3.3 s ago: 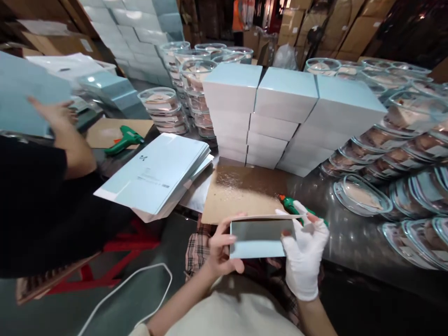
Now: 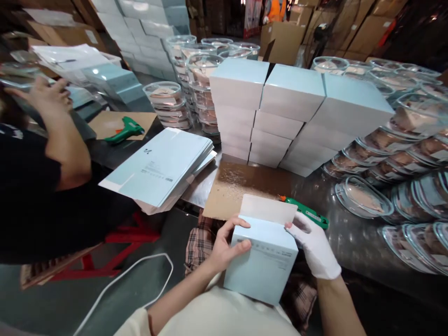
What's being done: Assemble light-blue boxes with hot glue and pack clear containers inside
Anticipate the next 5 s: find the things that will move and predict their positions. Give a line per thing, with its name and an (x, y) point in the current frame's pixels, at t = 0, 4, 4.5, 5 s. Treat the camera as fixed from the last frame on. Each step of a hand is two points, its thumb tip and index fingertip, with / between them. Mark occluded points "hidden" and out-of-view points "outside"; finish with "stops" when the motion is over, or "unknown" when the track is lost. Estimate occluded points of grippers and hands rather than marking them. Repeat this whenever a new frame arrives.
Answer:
light-blue box: (262, 257) hidden (359, 76) (359, 76)
translucent glue stick: hidden hidden (189, 250) (249, 269)

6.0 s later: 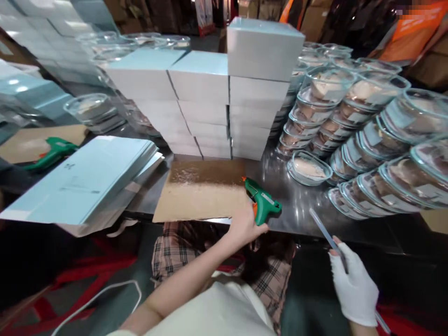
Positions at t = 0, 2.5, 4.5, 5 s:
light-blue box: (81, 179) (29, 157) (206, 244) (196, 232)
green hot glue gun: (262, 200) (227, 196) (227, 196) (243, 193)
translucent glue stick: (339, 254) (273, 210) (287, 215) (287, 215)
left hand: (265, 225)/(257, 208) (25, 141)/outside (173, 286)/(181, 252) (178, 248)/(178, 234)
right hand: (334, 247)/(335, 238) (260, 212)/(255, 197) unknown

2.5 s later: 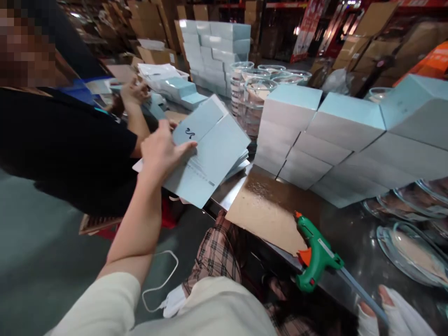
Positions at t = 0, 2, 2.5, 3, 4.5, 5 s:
light-blue box: (204, 152) (280, 285) (263, 259) (256, 255) (272, 262) (281, 271)
green hot glue gun: (317, 249) (317, 249) (318, 245) (335, 259) hidden (322, 248)
translucent glue stick: (364, 294) (392, 319) (392, 319) outside hidden (410, 321)
left hand: (206, 140)/(179, 129) (253, 315)/(259, 279) (250, 267)/(248, 251) (246, 253)/(243, 242) (267, 255)/(263, 242) (270, 262)/(267, 246)

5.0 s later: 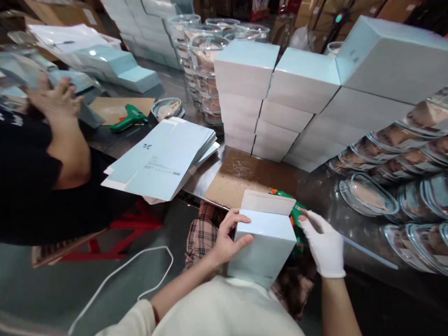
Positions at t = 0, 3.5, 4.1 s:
light-blue box: (262, 243) (277, 247) (250, 235)
left hand: (250, 239)/(248, 224) (257, 266)/(253, 237) (240, 231)/(237, 223)
right hand: (299, 216)/(299, 217) (289, 247)/(298, 233) (296, 227)/(299, 233)

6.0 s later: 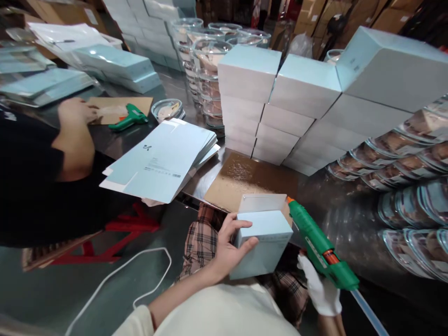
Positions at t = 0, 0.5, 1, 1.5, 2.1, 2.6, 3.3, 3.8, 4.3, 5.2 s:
light-blue box: (261, 241) (259, 249) (262, 262) (259, 258) (244, 233) (334, 9) (322, 51) stops
light-blue box: (160, 161) (160, 161) (160, 161) (160, 161) (160, 161) (160, 161) (160, 161) (160, 161) (170, 154) (247, 267)
translucent glue stick: hidden (357, 230) (356, 243) (356, 243) (356, 243) (356, 243) (356, 240) (361, 248) stops
left hand: (255, 238)/(250, 227) (245, 242)/(243, 229) (244, 234)/(233, 209) (243, 237)/(239, 229) (217, 190)/(217, 196) (206, 208)/(214, 183) (314, 259)/(313, 234) (313, 255)/(313, 226) (166, 144)/(143, 136) (241, 299)/(254, 244)

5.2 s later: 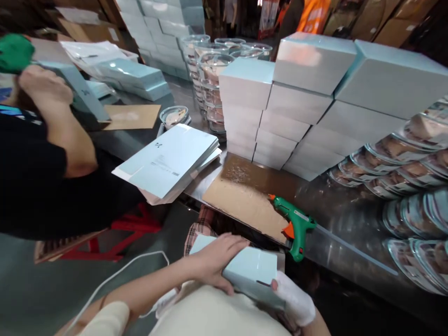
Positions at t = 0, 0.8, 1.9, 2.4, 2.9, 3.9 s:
light-blue box: (242, 269) (270, 244) (253, 244) (257, 246) (249, 242) (253, 259)
green hot glue gun: (295, 222) (295, 222) (332, 221) (284, 250) (321, 239) (294, 214)
translucent glue stick: (356, 250) (356, 250) (412, 258) (314, 317) (371, 297) (358, 253)
left hand: (234, 300)/(250, 246) (244, 270)/(245, 246) (251, 230)/(247, 220) (261, 236)/(258, 225) (243, 234)/(240, 221) (236, 238)/(228, 210)
right hand: (271, 282)/(241, 275) (289, 256)/(295, 235) (304, 238)/(304, 249) (294, 249)/(281, 256) (298, 248)/(299, 246) (288, 265)/(273, 234)

